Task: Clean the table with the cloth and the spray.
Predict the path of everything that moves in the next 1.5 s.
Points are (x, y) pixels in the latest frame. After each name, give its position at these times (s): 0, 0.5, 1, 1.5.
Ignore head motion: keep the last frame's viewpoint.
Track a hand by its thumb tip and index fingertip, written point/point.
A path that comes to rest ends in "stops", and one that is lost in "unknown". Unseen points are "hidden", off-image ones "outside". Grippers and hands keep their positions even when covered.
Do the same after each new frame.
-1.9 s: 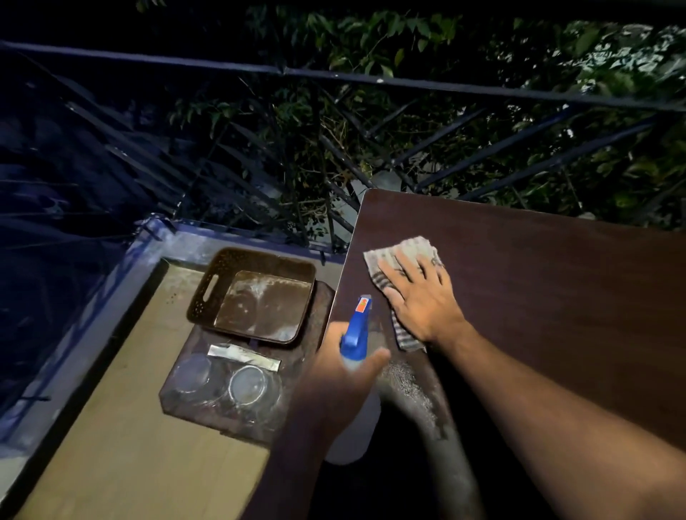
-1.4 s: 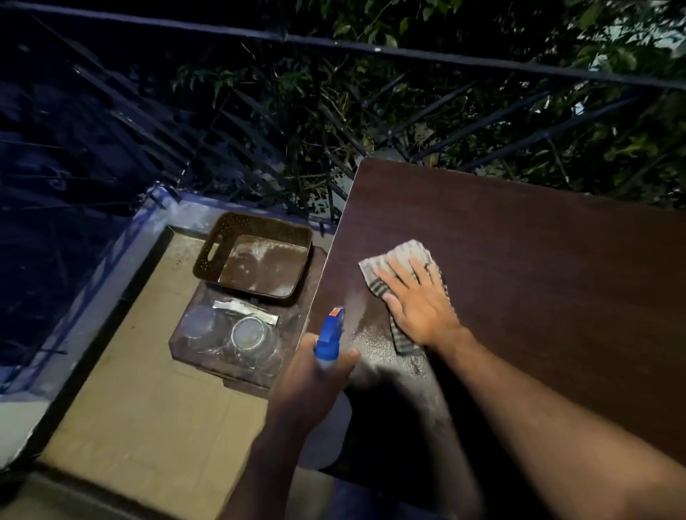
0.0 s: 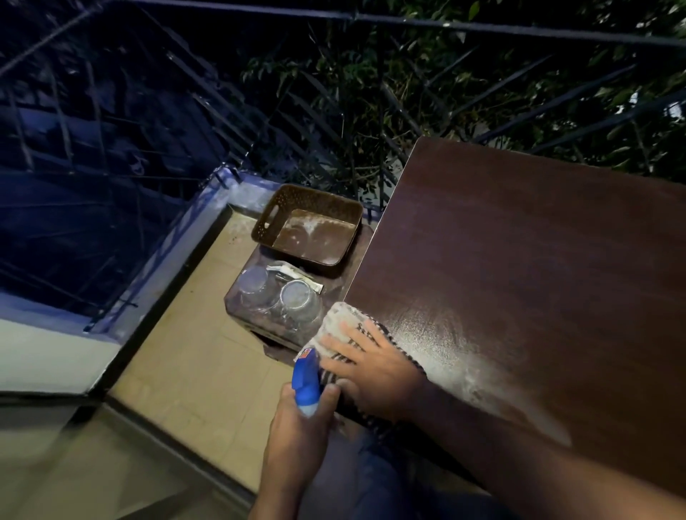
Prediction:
spray bottle with blue nozzle: (319, 434) (319, 492) (311, 493) (339, 474)
striped cleaning cloth: (359, 348) (394, 310) (352, 360) (412, 405)
left hand: (333, 385)/(324, 396) (341, 418)/(331, 447) (326, 416)/(319, 429) (364, 400)/(350, 407)
right hand: (340, 385)/(319, 357) (369, 315)/(360, 285) (337, 385)/(316, 357) (397, 444)/(368, 415)

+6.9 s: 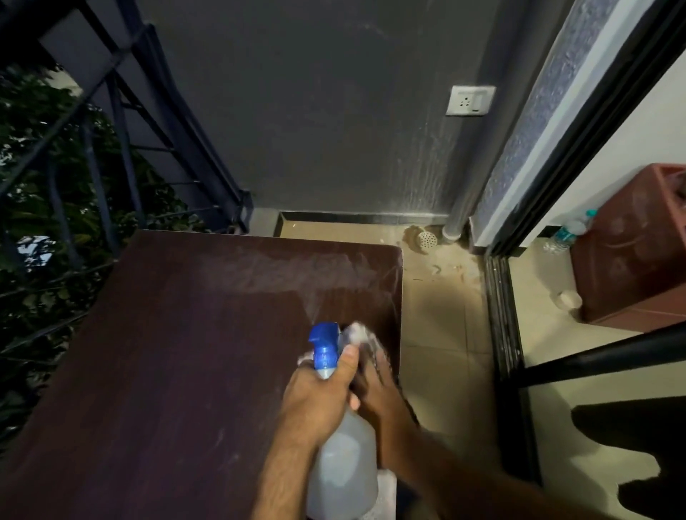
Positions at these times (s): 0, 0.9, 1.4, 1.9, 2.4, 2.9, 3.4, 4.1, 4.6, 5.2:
spray bottle with blue nozzle: (339, 434) (308, 377) (275, 375) (240, 360) (219, 361) (217, 415) outside outside (279, 519) (355, 402)
striped cleaning cloth: (362, 359) (364, 350) (308, 299) (255, 274) (268, 309) (208, 278) (214, 444) outside (332, 397) (381, 283)
left hand: (345, 340)/(351, 389) (300, 299)/(305, 338) (254, 306)/(265, 343) (213, 295)/(234, 331) (189, 304)/(206, 333) (181, 356)/(204, 384) outside outside unknown
right hand: (338, 377)/(339, 336) (350, 368)/(327, 337) (303, 315)/(286, 293) (246, 288)/(230, 274) (260, 329)/(237, 321) (194, 295)/(178, 280) (214, 476)/(182, 481) outside unknown

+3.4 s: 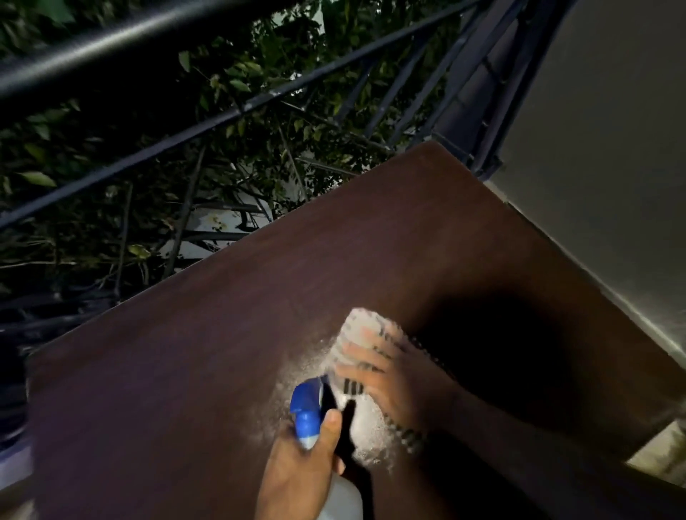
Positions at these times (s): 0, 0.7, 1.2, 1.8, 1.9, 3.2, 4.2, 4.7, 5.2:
spray bottle with blue nozzle: (327, 480) (305, 506) (419, 507) (563, 509) (568, 507) (423, 418) outside outside outside
striped cleaning cloth: (377, 367) (365, 466) (487, 437) (638, 402) (645, 414) (472, 274) (312, 433) outside outside
left hand: (333, 407)/(331, 441) (370, 472)/(317, 470) unknown
right hand: (362, 388)/(339, 365) (334, 513)/(326, 484) unknown

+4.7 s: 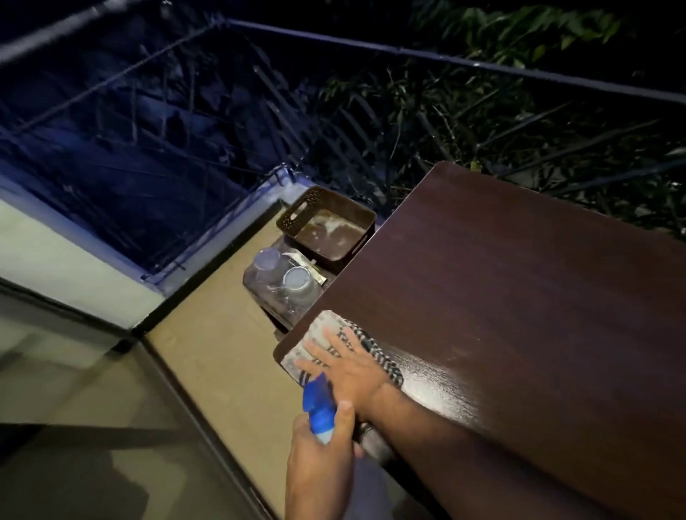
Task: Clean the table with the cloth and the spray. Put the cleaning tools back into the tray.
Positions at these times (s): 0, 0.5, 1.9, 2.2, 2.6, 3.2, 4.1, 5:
spray bottle with blue nozzle: (343, 463) (300, 411) (364, 351) (340, 312) (286, 238) (294, 212) (307, 224) (304, 223)
striped cleaning cloth: (338, 356) (353, 362) (446, 325) (428, 314) (378, 239) (338, 221) (339, 235) (340, 238)
left hand: (337, 399)/(332, 414) (320, 360)/(312, 366) (386, 313)/(373, 323) (357, 270)/(350, 288) (304, 198)/(300, 208) (296, 189)/(295, 187) (309, 224)/(308, 211) (273, 254)/(274, 232)
right hand: (318, 382)/(298, 351) (331, 388)/(311, 365) (394, 333)/(418, 304) (401, 307)/(411, 292) (389, 223)/(400, 218) (340, 205)/(346, 219) (334, 233)/(347, 233) (311, 264)/(318, 264)

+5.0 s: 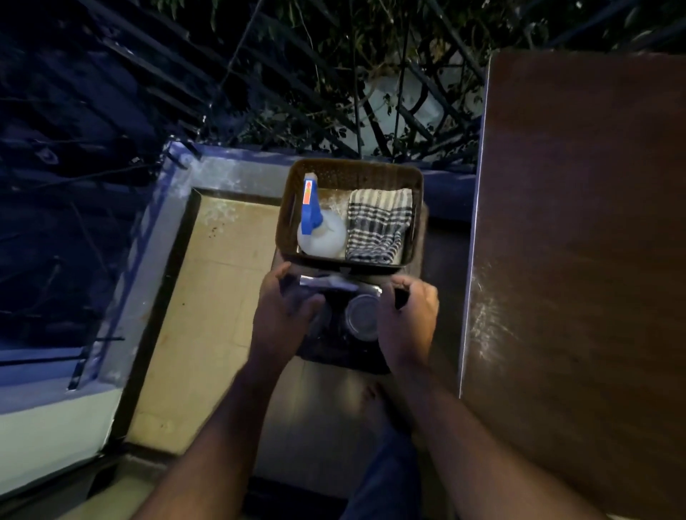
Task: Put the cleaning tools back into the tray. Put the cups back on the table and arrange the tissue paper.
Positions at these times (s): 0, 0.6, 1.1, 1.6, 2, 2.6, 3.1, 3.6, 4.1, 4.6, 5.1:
clear glass cup: (308, 315) (303, 311) (293, 303) (362, 258) (634, 238) outside outside outside outside outside outside
clear glass cup: (364, 316) (366, 317) (371, 300) (520, 236) outside outside outside outside outside outside outside
left hand: (319, 302)/(307, 271) (333, 329)/(294, 290) (320, 312)/(280, 285) (421, 269)/(338, 231) outside/(630, 194) outside outside outside outside outside/(685, 192) (425, 271)/(351, 249)
right hand: (386, 290)/(392, 283) (337, 337)/(382, 294) (343, 318)/(371, 285) (484, 273)/(548, 207) outside outside outside outside outside outside (532, 230)/(533, 213)

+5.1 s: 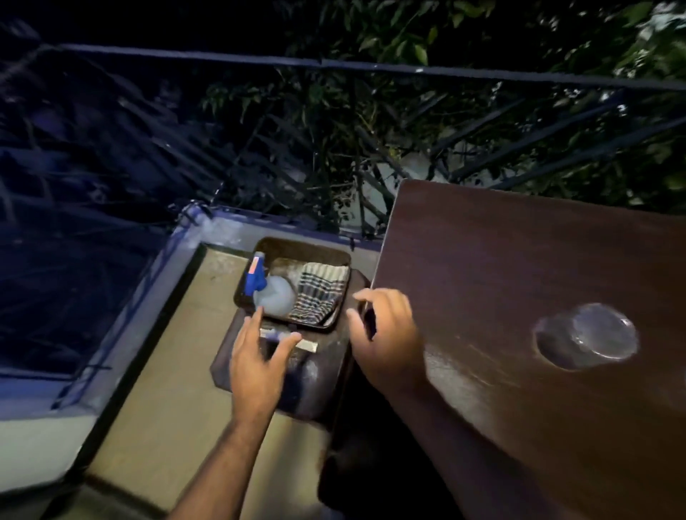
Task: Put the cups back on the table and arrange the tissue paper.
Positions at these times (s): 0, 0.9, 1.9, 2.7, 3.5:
holder with white tissue paper: (289, 340) (289, 340) (327, 305) (684, 301) (641, 348)
left hand: (297, 331)/(261, 311) (247, 332)/(243, 317) (316, 295)/(297, 272) (635, 341)/(588, 285) (624, 377)/(572, 312)
right hand: (357, 311)/(360, 300) (284, 350)/(287, 326) (330, 320)/(339, 292) outside (650, 374)/(678, 367)

